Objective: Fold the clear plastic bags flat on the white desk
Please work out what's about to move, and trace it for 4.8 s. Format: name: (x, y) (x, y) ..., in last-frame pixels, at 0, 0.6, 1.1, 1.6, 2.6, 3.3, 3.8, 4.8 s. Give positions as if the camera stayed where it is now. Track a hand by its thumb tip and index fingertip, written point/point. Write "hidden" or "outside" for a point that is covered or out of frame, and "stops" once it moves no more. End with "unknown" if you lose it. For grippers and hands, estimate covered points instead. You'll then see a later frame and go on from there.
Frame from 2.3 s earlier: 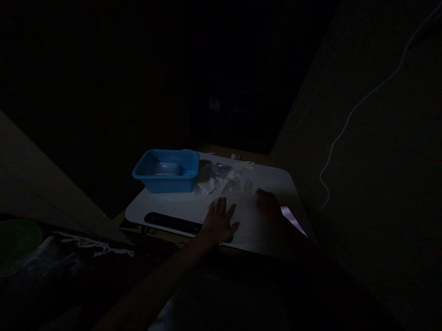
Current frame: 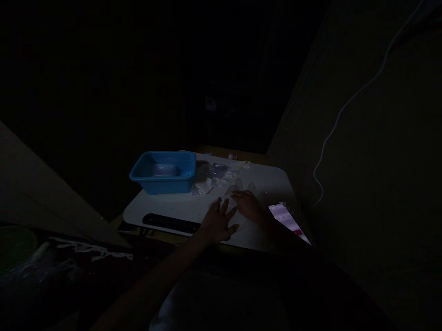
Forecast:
left hand: (238, 227)/(237, 207) (239, 228)/(238, 209) (234, 222)/(238, 210) (213, 207)/(205, 193) (218, 205)/(215, 192) (219, 204)/(216, 194) (223, 212)/(227, 189) (223, 214)/(222, 212)
right hand: (238, 203)/(229, 197) (232, 189)/(226, 185) (255, 226)/(247, 218) (258, 226)/(251, 218) (233, 220)/(225, 214) (223, 223)/(216, 217) (239, 213)/(229, 209) (240, 212)/(231, 207)

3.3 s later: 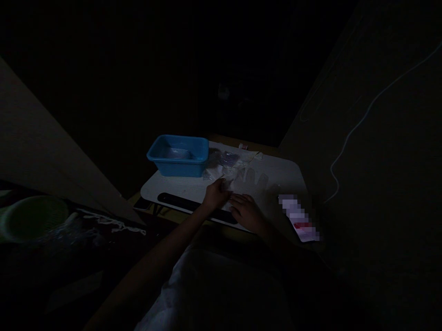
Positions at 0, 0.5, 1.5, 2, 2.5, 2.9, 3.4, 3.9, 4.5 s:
left hand: (228, 191)/(226, 181) (232, 199)/(238, 177) (232, 200)/(231, 199) (231, 202)/(229, 201) (229, 208)/(226, 209) (230, 208)/(228, 208) (229, 209)/(230, 206) (229, 210)/(233, 204) (226, 197)/(232, 190)
right hand: (231, 209)/(224, 202) (248, 201)/(237, 196) (249, 200)/(240, 194) (241, 201)/(229, 197) (242, 196)/(233, 192) (240, 201)/(231, 199) (243, 197)/(237, 194) (244, 183)/(240, 181) (254, 179)/(248, 174)

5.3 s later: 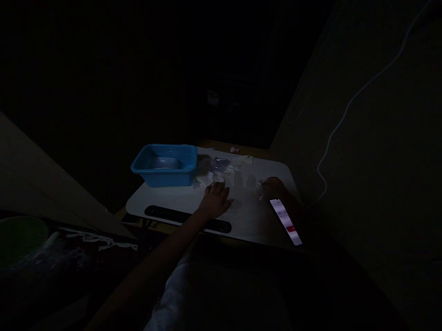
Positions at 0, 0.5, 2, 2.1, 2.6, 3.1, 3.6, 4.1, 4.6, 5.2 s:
left hand: (231, 201)/(228, 189) (228, 195)/(232, 187) (244, 202)/(244, 195) (244, 202)/(244, 196) (244, 202)/(244, 195) (244, 203)/(244, 196) (244, 203)/(244, 194) (229, 191)/(234, 188) (226, 202)/(229, 193) (227, 196)/(229, 188)
right hand: (262, 184)/(263, 187) (253, 192)/(251, 181) (255, 199)/(255, 192) (257, 201)/(257, 193) unknown

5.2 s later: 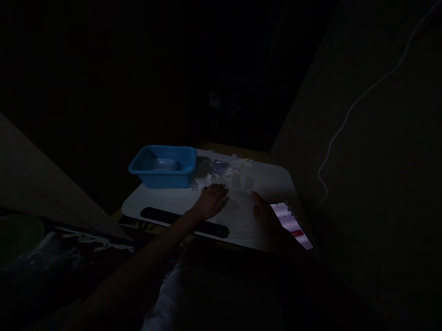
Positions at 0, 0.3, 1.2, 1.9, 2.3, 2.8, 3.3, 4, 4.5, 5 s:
clear plastic glove: (238, 199) (237, 198) (240, 207) (246, 208) (243, 209) (243, 215) (243, 218) (244, 214) (240, 201) (241, 201)
left hand: (225, 200)/(228, 191) (222, 244)/(230, 214) (219, 224)/(225, 224) (221, 219)/(227, 217) (222, 235)/(231, 218) (225, 232)/(227, 233) (225, 223)/(226, 224) (226, 225)/(225, 221) (225, 203)/(221, 215) (223, 201)/(220, 206)
right hand: (256, 207)/(250, 192) (262, 214)/(251, 200) (265, 243)/(260, 220) (261, 229)/(251, 224) (262, 227)/(253, 221) (261, 225)/(253, 220) (261, 226)/(256, 221) (261, 219)/(256, 219) (255, 206)/(253, 206) unknown

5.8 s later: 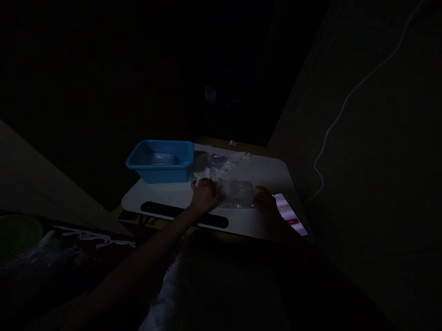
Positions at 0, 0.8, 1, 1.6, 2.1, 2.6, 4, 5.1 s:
left hand: (218, 193)/(217, 191) (230, 202)/(226, 188) (227, 201)/(223, 188) (216, 195)/(216, 187) (228, 197)/(229, 189) (230, 204)/(223, 189) stops
right hand: (255, 199)/(253, 187) (255, 199)/(253, 187) (255, 200)/(253, 187) (255, 193)/(253, 186) (254, 194)/(254, 186) (247, 200)/(242, 190) (237, 203)/(239, 191) (228, 195)/(229, 184)

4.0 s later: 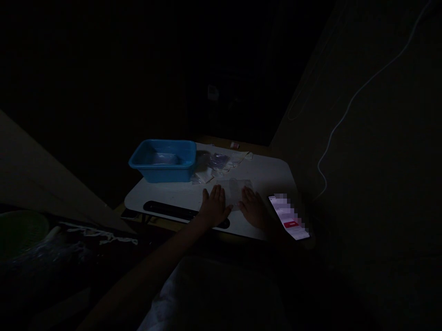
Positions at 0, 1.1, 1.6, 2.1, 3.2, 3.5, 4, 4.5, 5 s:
left hand: (231, 205)/(224, 190) (231, 206)/(223, 191) (231, 206)/(222, 190) (230, 195)/(224, 183) (229, 195)/(220, 182) (228, 203)/(233, 192) (240, 203)/(240, 197) (229, 185)/(234, 179) (216, 189)/(216, 192)
right hand: (238, 203)/(240, 191) (230, 195)/(231, 185) (238, 192)/(239, 183) (239, 191)/(239, 182) (247, 189)/(244, 179) (257, 210)/(248, 205) (252, 200)/(249, 202) (264, 180)/(245, 181) (246, 200)/(247, 194)

